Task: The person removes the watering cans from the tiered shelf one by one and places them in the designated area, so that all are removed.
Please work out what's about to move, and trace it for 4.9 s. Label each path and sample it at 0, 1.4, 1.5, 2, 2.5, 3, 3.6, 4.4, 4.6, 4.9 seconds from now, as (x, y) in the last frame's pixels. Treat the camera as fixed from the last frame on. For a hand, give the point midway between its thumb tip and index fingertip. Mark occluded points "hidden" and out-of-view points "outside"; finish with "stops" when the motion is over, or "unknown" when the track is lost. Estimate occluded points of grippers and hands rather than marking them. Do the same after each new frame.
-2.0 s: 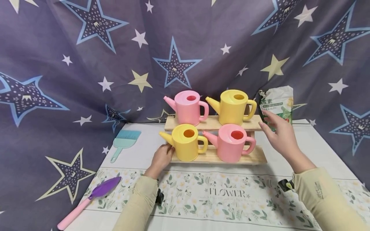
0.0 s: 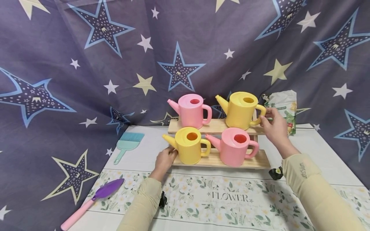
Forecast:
yellow watering can: (241, 110) (282, 110) (285, 111) (294, 119) (289, 131) (281, 139) (279, 141) (270, 140) stops
right hand: (259, 113) (301, 119) (304, 120) (313, 130) (307, 141) (297, 148) (295, 150) (270, 121) (256, 118) (237, 115)

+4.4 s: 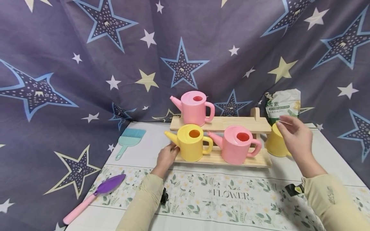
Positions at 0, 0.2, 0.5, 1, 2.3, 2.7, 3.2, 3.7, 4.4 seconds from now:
pink watering can: (194, 108) (194, 108) (194, 108) (194, 108) (195, 109) (199, 108) (208, 102) (224, 102) (259, 104)
right hand: (274, 119) (259, 116) (241, 113) (218, 112) (209, 112) (213, 110) (226, 106) (243, 108) (281, 110)

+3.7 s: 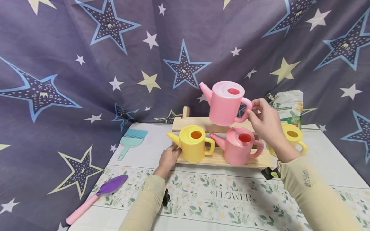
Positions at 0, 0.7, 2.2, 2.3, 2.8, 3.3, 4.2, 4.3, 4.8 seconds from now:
pink watering can: (225, 103) (261, 105) (336, 131) (336, 133) (327, 143) (322, 147) stops
right hand: (244, 109) (283, 111) (361, 143) (359, 145) (352, 155) (344, 158) (337, 151) (330, 150) (290, 148)

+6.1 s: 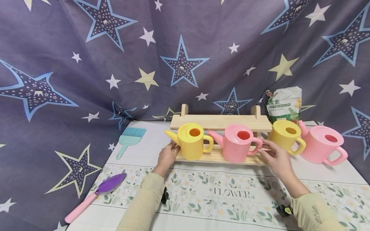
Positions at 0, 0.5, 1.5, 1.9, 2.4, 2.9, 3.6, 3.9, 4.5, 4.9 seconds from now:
pink watering can: (237, 144) (236, 143) (245, 144) (254, 145) (267, 146) (282, 149) (300, 156) (302, 160) (297, 166) (295, 167)
right hand: (254, 145) (254, 147) (264, 151) (273, 153) (287, 156) (305, 161) (323, 170) (325, 174) (322, 180) (318, 182)

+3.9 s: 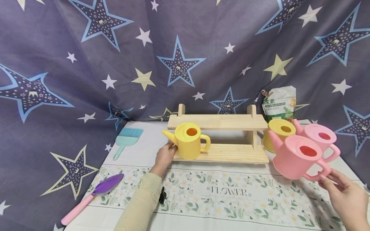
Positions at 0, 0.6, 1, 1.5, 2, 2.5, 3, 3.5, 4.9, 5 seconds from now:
pink watering can: (297, 157) (292, 163) (290, 165) stops
right hand: (319, 171) (316, 177) (312, 179) (309, 179) (314, 171) (306, 164) (283, 159) (264, 155) (218, 147) (217, 146)

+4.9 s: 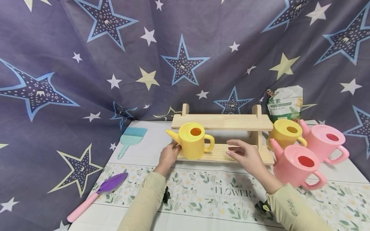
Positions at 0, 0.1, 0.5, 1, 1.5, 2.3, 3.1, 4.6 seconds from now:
yellow watering can: (192, 141) (192, 141) (192, 141) (192, 140) (191, 141) (194, 142) (206, 142) (263, 138)
right hand: (223, 147) (221, 147) (213, 143) (207, 142) (206, 143) (208, 146) (223, 147) (287, 148)

